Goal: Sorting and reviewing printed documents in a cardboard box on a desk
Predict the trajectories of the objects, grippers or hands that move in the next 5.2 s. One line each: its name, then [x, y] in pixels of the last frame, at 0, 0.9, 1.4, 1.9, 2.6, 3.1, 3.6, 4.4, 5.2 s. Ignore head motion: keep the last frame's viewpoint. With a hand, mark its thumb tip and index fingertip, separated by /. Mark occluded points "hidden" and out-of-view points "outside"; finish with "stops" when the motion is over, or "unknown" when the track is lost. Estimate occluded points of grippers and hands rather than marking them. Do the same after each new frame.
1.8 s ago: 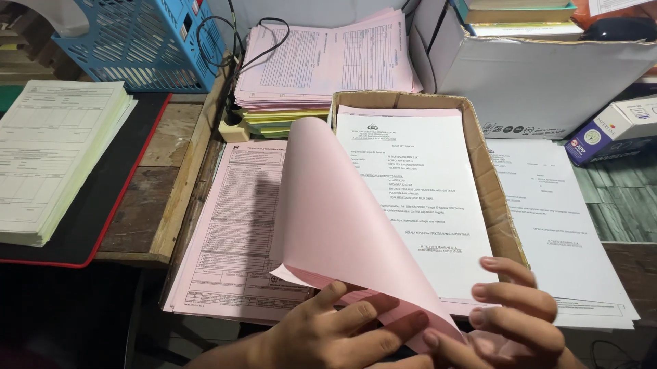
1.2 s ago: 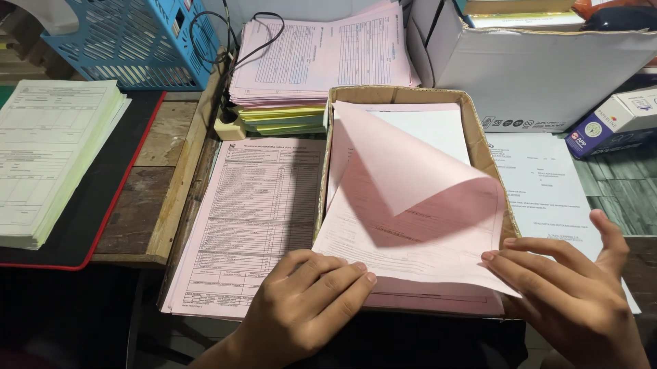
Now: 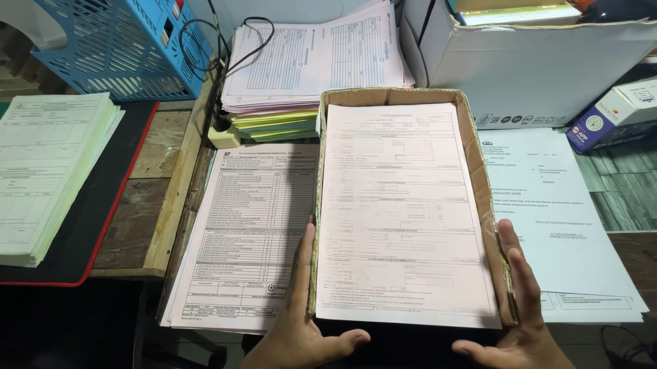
pink form with faint print: [402, 207] [402, 207] [402, 207] [402, 207] [402, 207] [402, 207] [402, 207] [402, 207] [432, 165]
white letter with letterhead: [549, 210] [549, 210] [549, 210] [549, 210] [541, 212] [593, 203] [549, 194] [411, 206] [384, 122]
pink checklist form: [251, 231] [251, 231] [251, 231] [254, 218] [252, 184] [273, 203] [268, 217] stops
left hand: [364, 334]/[306, 226] [318, 339]/[296, 240] [256, 330]/[265, 314] [243, 306]/[251, 293] [227, 236]/[232, 227] [271, 283]/[277, 256] [271, 313]/[288, 270] [278, 308]/[285, 262] [274, 304]/[285, 257]
right hand: [456, 343]/[510, 251] [563, 298]/[547, 252] [555, 304]/[539, 275] [547, 301]/[532, 268] [582, 269]/[567, 245] [647, 241]/[654, 232] [566, 341]/[597, 281] [405, 340]/[382, 301] [533, 209]/[545, 199]

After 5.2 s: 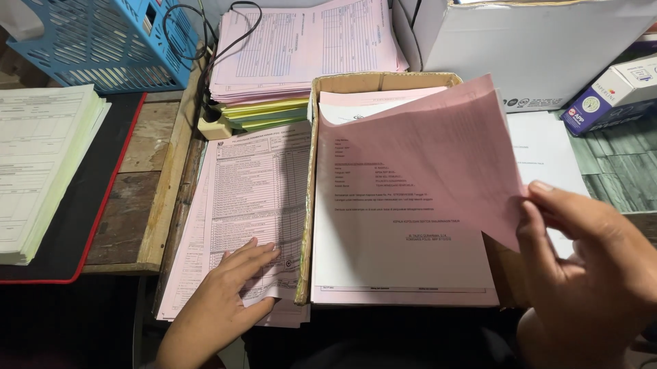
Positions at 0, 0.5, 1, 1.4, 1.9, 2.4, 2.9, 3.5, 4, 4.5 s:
pink form with faint print: [426, 154] [357, 297] [357, 297] [357, 297] hidden hidden hidden hidden hidden hidden
white letter with letterhead: [375, 110] [393, 189] [492, 256] [492, 256] [492, 256] [492, 256] hidden hidden hidden hidden
pink checklist form: [259, 210] [257, 208] [192, 187] [366, 215] [397, 200] stops
pink form with faint print: [189, 256] [189, 256] [189, 256] [189, 256] [189, 256] [189, 256] [189, 256] [189, 256] [189, 256] [241, 223]
left hand: [270, 298]/[280, 251] [272, 299]/[280, 251] [171, 265]/[165, 260] [400, 295]/[412, 282] [433, 348]/[436, 297] [411, 324]/[413, 284] [262, 314]/[268, 242] [258, 333]/[265, 294] [247, 326]/[257, 316] [247, 310]/[255, 297]
right hand: [530, 197]/[542, 187] [426, 320]/[405, 293] [549, 278]/[541, 237] [546, 304]/[528, 259] [548, 304]/[533, 273] [576, 283]/[561, 263] [555, 266]/[526, 249] [539, 310]/[521, 262] [542, 310]/[528, 277] [569, 306]/[545, 293]

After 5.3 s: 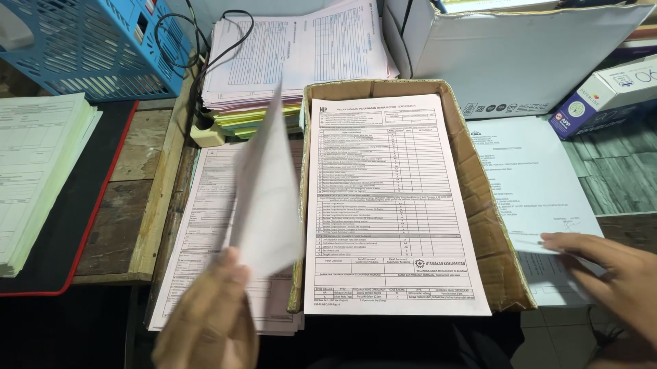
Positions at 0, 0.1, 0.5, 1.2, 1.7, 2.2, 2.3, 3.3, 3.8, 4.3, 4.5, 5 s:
white signed document with list: [534, 200] [533, 198] [536, 201] [415, 180] [385, 199] [424, 114] stops
pink form with faint print: [267, 195] [288, 188] [346, 204] [230, 196] [218, 190] [374, 206] [385, 196] [385, 196] [383, 190] [403, 173] [380, 189] [380, 184]
left hand: [249, 287]/[242, 272] [288, 303]/[290, 288] [377, 316]/[390, 293] [228, 268]/[231, 252] [242, 276]/[235, 251] [415, 320]/[428, 317] [405, 309]/[413, 305] [341, 311]/[334, 286] [331, 292]/[331, 285] [361, 308]/[336, 312] [346, 302]/[346, 313] [376, 311]/[366, 295]
right hand: [564, 263]/[547, 243] [561, 268]/[539, 251] [576, 262]/[556, 237] [479, 298]/[448, 264] [384, 315]/[375, 269] [453, 301]/[447, 303] [467, 299]/[458, 292] [454, 303]/[459, 278] [475, 296]/[458, 281] [508, 222]/[515, 214] [470, 267]/[461, 259] [462, 281]/[455, 231]

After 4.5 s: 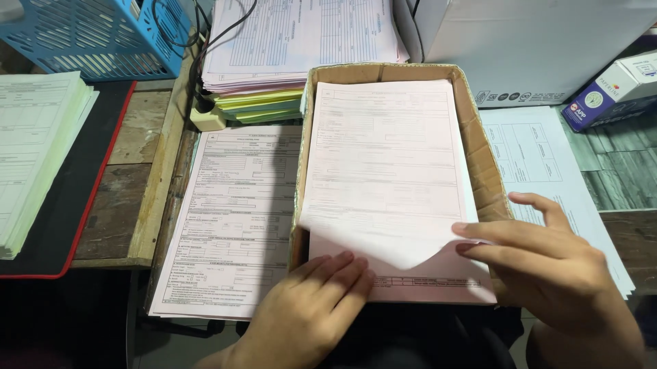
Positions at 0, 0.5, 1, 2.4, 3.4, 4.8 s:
white signed document with list: [436, 264] [436, 264] [403, 258] hidden hidden hidden
pink form with faint print: [388, 179] [388, 174] [389, 173] [398, 192] stops
pink form with dark printed boxes: [231, 215] [231, 215] [231, 215] [231, 215] [231, 215] [369, 180]
left hand: [350, 295]/[350, 307] [381, 306]/[370, 288] [355, 285]/[370, 262] [287, 309]/[288, 197] [233, 327]/[239, 302] [361, 293]/[377, 285]
right hand: [481, 263]/[471, 255] [470, 277]/[466, 226] [473, 274]/[461, 234] [571, 240]/[552, 174] [542, 306]/[542, 269] [554, 287]/[544, 265]

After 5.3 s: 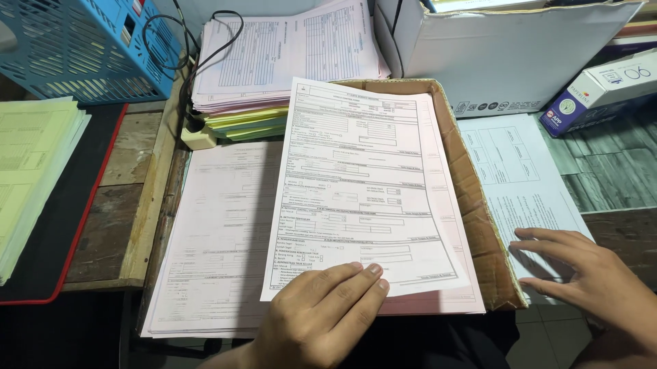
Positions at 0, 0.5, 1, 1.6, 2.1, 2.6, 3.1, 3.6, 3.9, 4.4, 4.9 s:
pink form with faint print: [452, 210] [452, 210] [452, 210] [452, 210] [452, 210] [452, 210] [452, 210] [336, 286] [359, 260] [364, 231] [342, 298]
pink form with dark printed boxes: [359, 190] [231, 186] [212, 200] [224, 219] [228, 216] stops
white booklet cover sheet: [521, 195] [521, 195] [521, 195] [520, 210] [564, 168] [390, 189] [401, 192] [381, 189] [377, 182] [374, 175] [379, 185]
left hand: [373, 291]/[382, 284] [157, 272]/[137, 278] [217, 317]/[226, 299] [246, 311]/[254, 270] [255, 313]/[265, 259] [258, 312]/[266, 257] stops
right hand: [523, 285]/[513, 249] [526, 279]/[528, 270] [523, 287]/[512, 258] [560, 243]/[561, 225] [536, 230]/[561, 203] [423, 282]/[401, 272] [423, 318]/[423, 298] [439, 274]/[430, 266] [433, 258]/[429, 254] [443, 237]/[421, 237] [420, 337]/[393, 293]

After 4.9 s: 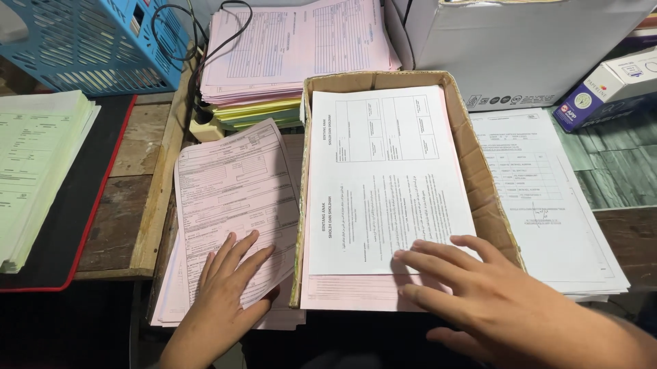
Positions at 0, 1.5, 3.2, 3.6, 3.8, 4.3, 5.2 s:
pink form with dark printed boxes: [238, 210] [227, 199] [317, 226] stops
white signed sheet with table: [542, 195] [542, 195] [509, 155] [406, 183] [398, 186] [385, 189] [388, 181]
pink form with faint print: [174, 292] [174, 292] [174, 292] [174, 292] [174, 292] [174, 292] [239, 217]
left hand: [264, 300]/[271, 251] [218, 266]/[214, 261] [303, 349]/[275, 353] [247, 326]/[252, 294] [248, 328]/[252, 295] [245, 323]/[250, 296] [204, 267]/[204, 254]
right hand: [428, 333]/[401, 288] [542, 303]/[526, 272] [585, 283]/[593, 239] [431, 281]/[405, 255] [416, 287]/[394, 262] [418, 340]/[381, 293] [586, 267]/[574, 237]

